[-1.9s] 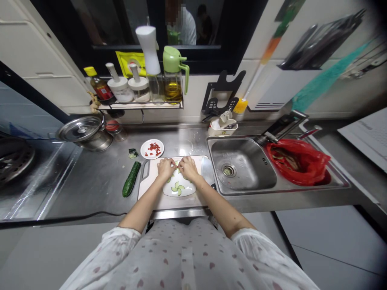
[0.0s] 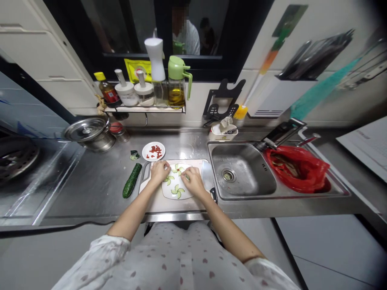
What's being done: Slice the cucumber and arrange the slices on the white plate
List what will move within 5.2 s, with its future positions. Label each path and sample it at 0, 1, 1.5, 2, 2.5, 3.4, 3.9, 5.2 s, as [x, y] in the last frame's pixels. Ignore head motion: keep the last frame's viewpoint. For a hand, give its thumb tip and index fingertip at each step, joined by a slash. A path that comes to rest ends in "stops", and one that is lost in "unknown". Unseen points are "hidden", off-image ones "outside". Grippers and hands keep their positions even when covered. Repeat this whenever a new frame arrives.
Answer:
small red chili piece: hidden hidden hidden [151, 152] [164, 157] [182, 168] [188, 174] [189, 179]
left hand: [169, 168]/[168, 167] [150, 152]/[151, 150] [151, 153]/[151, 152] [151, 153]/[149, 153] [163, 157]/[161, 158] [181, 170]/[181, 168] [185, 174]/[185, 176] [187, 177]/[186, 177]
right hand: [182, 175]/[181, 176] [191, 186]/[190, 187] [193, 186]/[191, 188] [191, 186]/[189, 188] [188, 174]/[186, 176] [186, 168]/[186, 170] [190, 174]/[189, 176] [191, 178]/[190, 179]

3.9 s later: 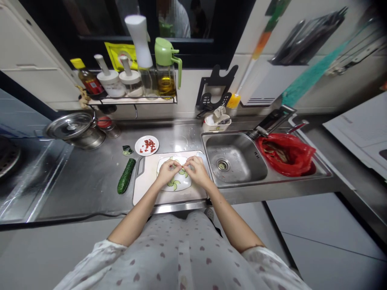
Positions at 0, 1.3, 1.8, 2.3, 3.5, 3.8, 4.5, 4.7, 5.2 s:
left hand: [181, 166]/[180, 168] [182, 169]/[182, 169] [183, 169]/[182, 170] [182, 169]/[181, 169] [183, 167]/[182, 167] [174, 159]/[173, 160] [144, 149]/[144, 148] [145, 147]/[144, 147] [146, 146]/[146, 147]
right hand: [185, 166]/[184, 168] [186, 169]/[186, 171] [186, 170]/[186, 171] [188, 169]/[187, 170] [186, 168]/[185, 169] [187, 169]/[186, 170] [188, 173]/[186, 175] stops

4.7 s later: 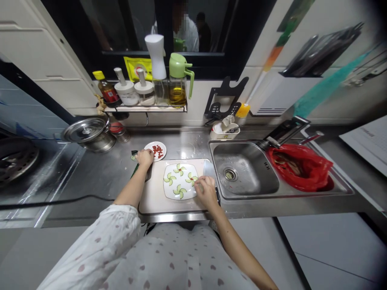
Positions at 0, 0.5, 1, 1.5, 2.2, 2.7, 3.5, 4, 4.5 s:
small red chili piece: hidden hidden [155, 151] [172, 159] [172, 162] [177, 185] [180, 186] [181, 189] [179, 192]
left hand: [152, 153]/[152, 153] [154, 152]/[153, 152] [156, 151]/[156, 152] [169, 159]/[169, 160] [171, 164]/[171, 162] [176, 184]/[176, 185] [177, 185]/[177, 186] [179, 188]/[179, 188] [175, 189]/[175, 188]
right hand: [197, 184]/[194, 184] [198, 184]/[196, 186] [196, 182]/[193, 184] [178, 160]/[175, 160] [174, 164]/[173, 165] [179, 183]/[178, 185] [184, 184]/[182, 184] [183, 187]/[182, 189] [182, 190]/[181, 191]

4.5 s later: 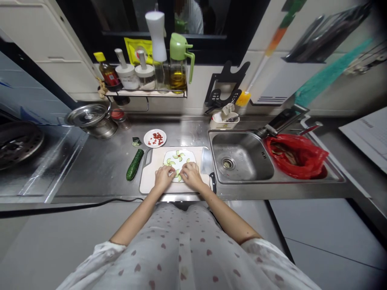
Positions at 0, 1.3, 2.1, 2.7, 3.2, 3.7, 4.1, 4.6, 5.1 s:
left hand: [175, 173]/[174, 172] [176, 172]/[176, 173] [176, 172]/[176, 172] [176, 173]/[176, 172] [175, 172]/[176, 172] [176, 169]/[177, 169] [174, 157]/[174, 156] [153, 142]/[153, 141] [155, 140]/[154, 140]
right hand: [181, 173]/[181, 174] [179, 172]/[179, 175] [182, 172]/[181, 173] [179, 173]/[179, 175] [185, 170]/[184, 171] [192, 168]/[190, 169] [188, 170]/[186, 171] [190, 167]/[188, 169] [192, 166]/[190, 168]

